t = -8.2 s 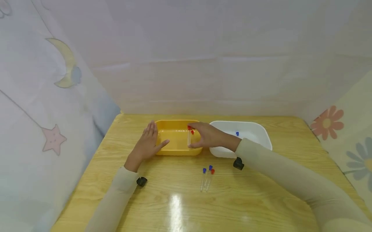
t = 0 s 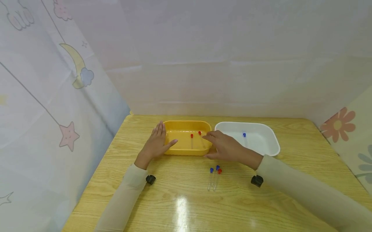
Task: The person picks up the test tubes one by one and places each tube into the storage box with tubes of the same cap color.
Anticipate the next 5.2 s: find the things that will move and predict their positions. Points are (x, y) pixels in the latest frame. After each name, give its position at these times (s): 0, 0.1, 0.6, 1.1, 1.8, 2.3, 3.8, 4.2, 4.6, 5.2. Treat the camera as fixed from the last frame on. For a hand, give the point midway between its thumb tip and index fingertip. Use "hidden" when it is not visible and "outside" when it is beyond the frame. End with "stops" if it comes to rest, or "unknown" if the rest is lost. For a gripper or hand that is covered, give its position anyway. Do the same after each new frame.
right hand: (208, 148) (208, 149) (211, 152) (214, 157) (217, 162) (218, 168) (223, 181) stops

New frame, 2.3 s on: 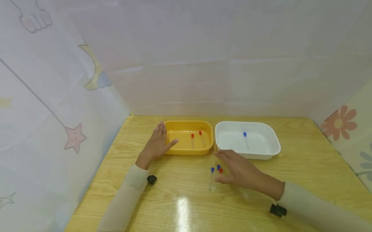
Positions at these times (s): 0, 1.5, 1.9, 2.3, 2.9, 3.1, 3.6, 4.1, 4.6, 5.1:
right hand: (219, 167) (224, 180) (223, 180) (223, 180) (222, 180) (222, 180) (224, 181) (223, 180) (221, 179) (219, 176)

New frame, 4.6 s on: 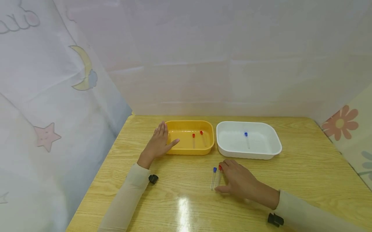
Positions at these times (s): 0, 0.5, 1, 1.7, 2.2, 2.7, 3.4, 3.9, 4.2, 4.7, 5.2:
red-capped test tube: (219, 177) (216, 174) (213, 171) (208, 167) (206, 164) (205, 159) (203, 154) (201, 150) (200, 148) (199, 144) (198, 140)
right hand: (222, 179) (220, 176) (217, 172) (210, 165) (208, 165) (207, 160) (205, 155) (203, 150) (203, 147) (202, 143) (200, 140)

